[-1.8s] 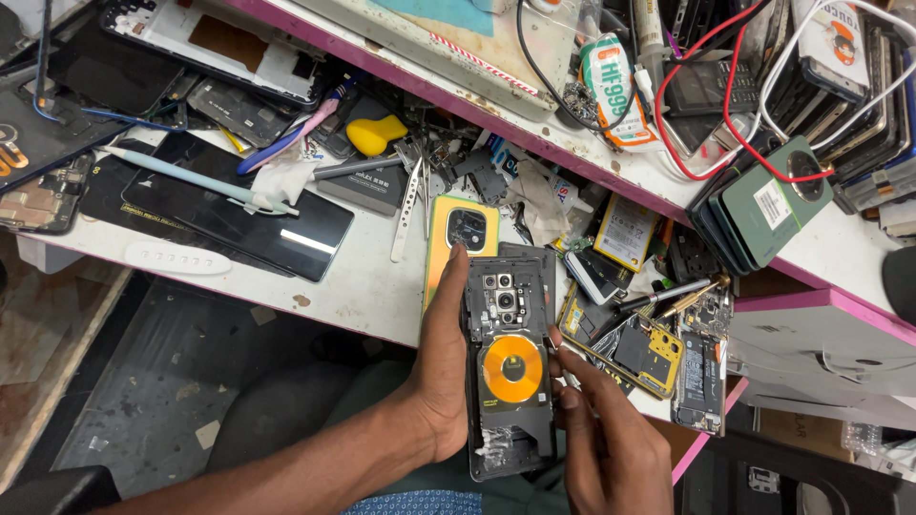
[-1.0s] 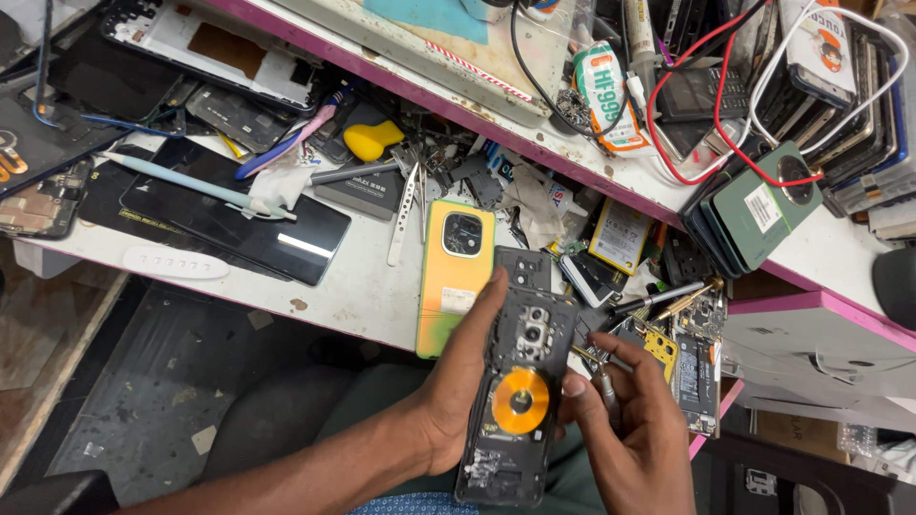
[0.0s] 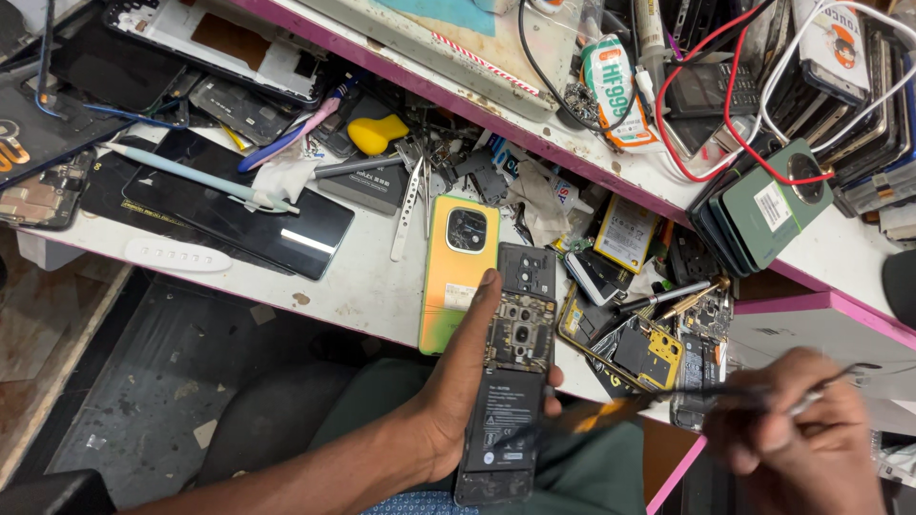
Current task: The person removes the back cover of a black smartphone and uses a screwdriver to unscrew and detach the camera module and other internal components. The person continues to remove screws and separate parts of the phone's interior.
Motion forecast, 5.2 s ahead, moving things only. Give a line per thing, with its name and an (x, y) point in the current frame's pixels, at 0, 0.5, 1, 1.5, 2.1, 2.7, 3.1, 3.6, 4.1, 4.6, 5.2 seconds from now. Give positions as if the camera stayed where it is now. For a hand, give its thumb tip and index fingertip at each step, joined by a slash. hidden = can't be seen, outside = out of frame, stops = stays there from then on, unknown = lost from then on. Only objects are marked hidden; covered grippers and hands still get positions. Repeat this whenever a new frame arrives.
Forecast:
opened black smartphone: (511, 398) (497, 444) (487, 443) (492, 445) (485, 417) (483, 421) (481, 422) (475, 416) (471, 415) (474, 403) (510, 392)
silver precision screwdriver with red cap: (804, 401) (717, 331) (613, 306) (598, 316) (677, 295) (619, 289) (602, 292) (591, 294) (593, 294) (598, 282) (636, 367)
black inner cover with orange coil: (644, 406) (624, 255) (561, 242) (530, 273) (595, 266) (554, 240) (531, 252) (525, 246) stops
left hand: (487, 275)/(554, 339) (480, 322)/(536, 382) (462, 327)/(526, 374) (466, 326)/(532, 379) (455, 304)/(529, 358) (453, 306)/(523, 361) (451, 307)/(522, 363) (440, 301)/(518, 360) (438, 298)/(518, 358) (433, 282)/(523, 340) (463, 272)/(560, 324)
right hand: (761, 419)/(770, 408) (653, 318)/(664, 311) (573, 312)/(577, 311) (555, 329)/(562, 329) (636, 309)/(638, 261) (577, 298)/(585, 269) (567, 299)/(567, 270) (566, 296)/(558, 273) (570, 298)/(565, 277) (606, 304)/(612, 283) (601, 352)/(616, 390)

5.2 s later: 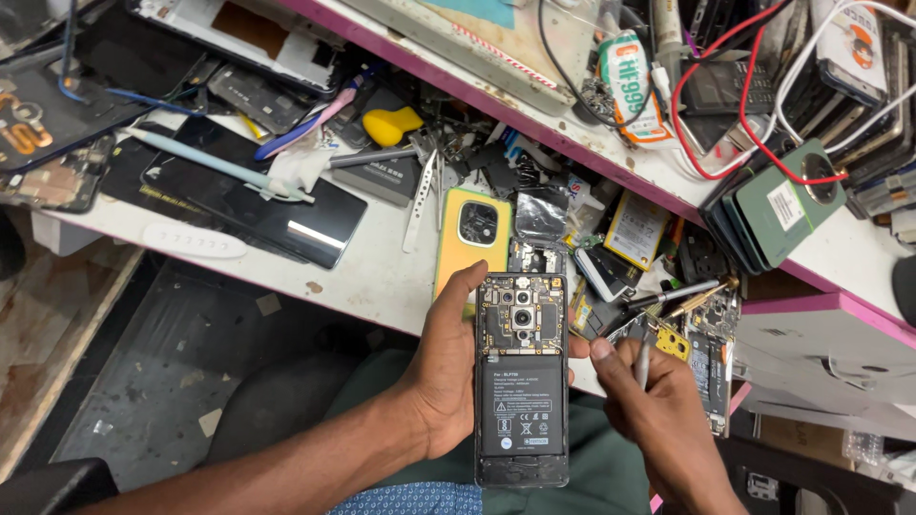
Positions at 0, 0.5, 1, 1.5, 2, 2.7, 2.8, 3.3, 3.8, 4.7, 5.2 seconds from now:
opened black smartphone: (521, 379) (555, 362) (625, 405) (555, 464) (510, 420) (505, 424) (505, 425) (506, 427) (506, 429) (498, 430) (497, 428)
silver precision screwdriver with red cap: (643, 360) (629, 392) (734, 343) (623, 327) (697, 333) (655, 375) (652, 376) (651, 376) (642, 387) (629, 358) (619, 364)
left hand: (476, 260)/(571, 313) (502, 252)/(586, 292) (544, 277)/(583, 360) (553, 327)/(630, 406) (480, 285)/(566, 355) (477, 301)/(558, 351) (479, 300)/(558, 350) (484, 306)/(561, 355) (489, 310)/(562, 356) (481, 309)/(547, 356) (475, 307)/(542, 354)
right hand: (608, 345)/(621, 383) (599, 416)/(611, 414) (705, 354)/(701, 336) (632, 358)/(623, 349) (692, 322)/(689, 320) (648, 371)/(712, 352) (641, 375)/(703, 352) (640, 370)/(702, 358) (616, 372)/(668, 371) (613, 363)/(644, 350) (599, 374)/(627, 369)

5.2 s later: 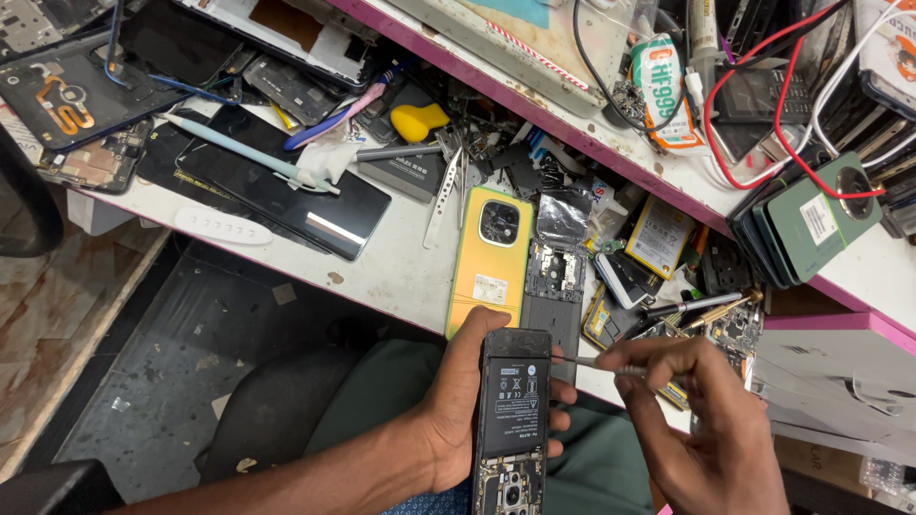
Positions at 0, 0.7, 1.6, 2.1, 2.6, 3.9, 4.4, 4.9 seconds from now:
silver precision screwdriver with red cap: (641, 372) (640, 361) (640, 365) (649, 361) (655, 362) (644, 353) (664, 364) (656, 367)
left hand: (498, 308)/(561, 359) (503, 309)/(567, 364) (505, 308)/(568, 362) (502, 308)/(566, 360) (495, 301)/(559, 352) (486, 296)/(551, 333) (496, 301)/(571, 342) (506, 309)/(581, 354)
right hand: (620, 381)/(650, 378) (630, 369)/(658, 347) (639, 371)/(663, 350) (635, 363)/(667, 347) (644, 360)/(680, 346) (630, 356)/(665, 337) (653, 356)/(695, 351) (639, 363)/(683, 355)

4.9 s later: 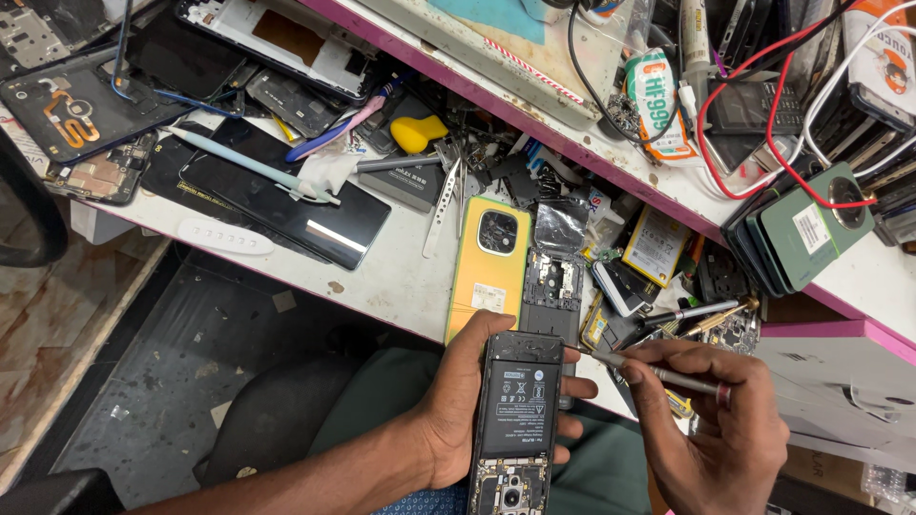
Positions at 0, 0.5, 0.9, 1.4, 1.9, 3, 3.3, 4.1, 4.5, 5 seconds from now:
left hand: (506, 314)/(580, 358) (508, 323)/(576, 370) (512, 322)/(582, 371) (512, 322)/(579, 372) (510, 325)/(583, 377) (508, 325)/(577, 378) (508, 322)/(576, 374) (488, 304)/(564, 340) (487, 303)/(563, 342) (487, 300)/(556, 335)
right hand: (638, 368)/(681, 360) (623, 387)/(650, 387) (639, 380)/(670, 365) (627, 387)/(652, 373) (640, 382)/(668, 356) (634, 377)/(663, 348) (641, 372)/(671, 350) (634, 367)/(666, 344) (631, 367)/(663, 343) (639, 366)/(673, 341)

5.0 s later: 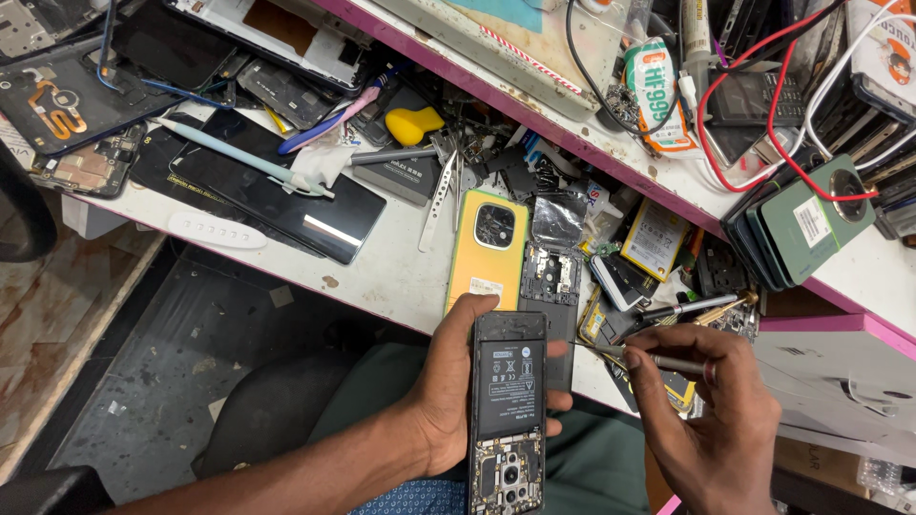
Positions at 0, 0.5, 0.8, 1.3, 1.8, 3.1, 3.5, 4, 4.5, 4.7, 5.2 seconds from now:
opened black smartphone: (508, 415) (515, 438) (519, 440) (519, 445) (512, 445) (513, 456) (523, 458) (526, 457) (523, 458) stops
silver precision screwdriver with red cap: (647, 358) (665, 379) (653, 391) (626, 404) (614, 385) (608, 393) (633, 393) (639, 395) (625, 396) (611, 385) (614, 378)
left hand: (484, 294)/(554, 329) (502, 316)/(566, 378) (510, 320)/(575, 384) (519, 330)/(581, 399) (508, 333)/(572, 391) (517, 340)/(568, 411) (527, 343)/(580, 412) (529, 340)/(584, 409) (525, 341)/(576, 409) (519, 338)/(572, 406) (520, 345)/(569, 412)
right hand: (637, 360)/(671, 335) (655, 357)/(698, 354) (634, 379)/(679, 373) (615, 396)/(658, 387) (600, 378)/(639, 369) (595, 379)/(639, 366) (620, 377)/(660, 368) (625, 377)/(668, 373) (614, 391)/(648, 391) (605, 405)/(632, 390) (604, 386)/(638, 366)

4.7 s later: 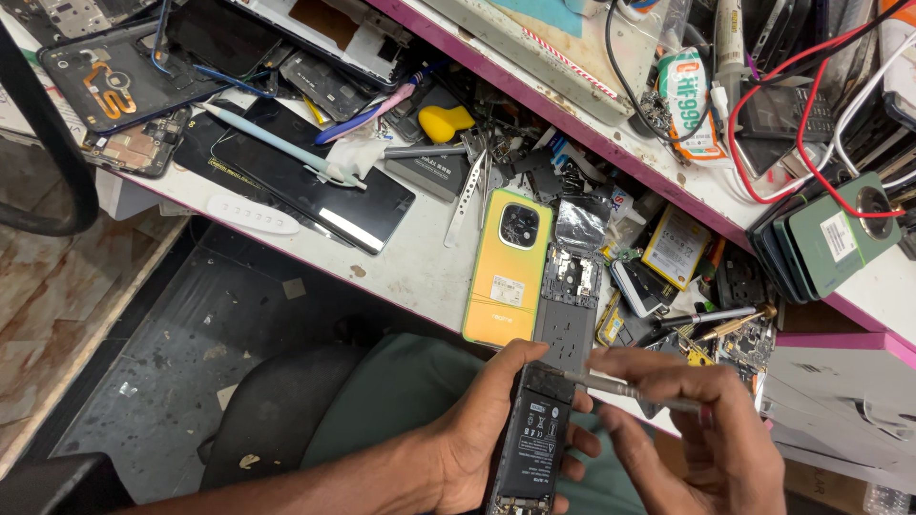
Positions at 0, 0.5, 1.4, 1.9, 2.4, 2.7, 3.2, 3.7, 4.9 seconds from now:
opened black smartphone: (532, 456) (529, 461) (531, 458) (534, 464) (542, 471) (549, 469) (552, 458) (546, 418) (545, 446)
silver precision screwdriver with red cap: (630, 391) (632, 384) (631, 385) (636, 389) (657, 400) (670, 409) (708, 403) (697, 380) (707, 379)
left hand: (535, 340)/(585, 411) (536, 347)/(581, 417) (535, 346)/(582, 418) (542, 350)/(587, 424) (554, 358)/(597, 432) (562, 358)/(604, 432) (552, 339)/(603, 409) (518, 290)/(592, 328) (535, 321)/(593, 385)
right hand: (622, 410)/(652, 397) (621, 391)/(658, 373) (623, 396)/(642, 382) (632, 403)/(654, 384) (647, 404)/(675, 382) (658, 412)/(688, 392) (685, 400)/(729, 382) (679, 378)/(716, 362) (685, 372)/(726, 362)

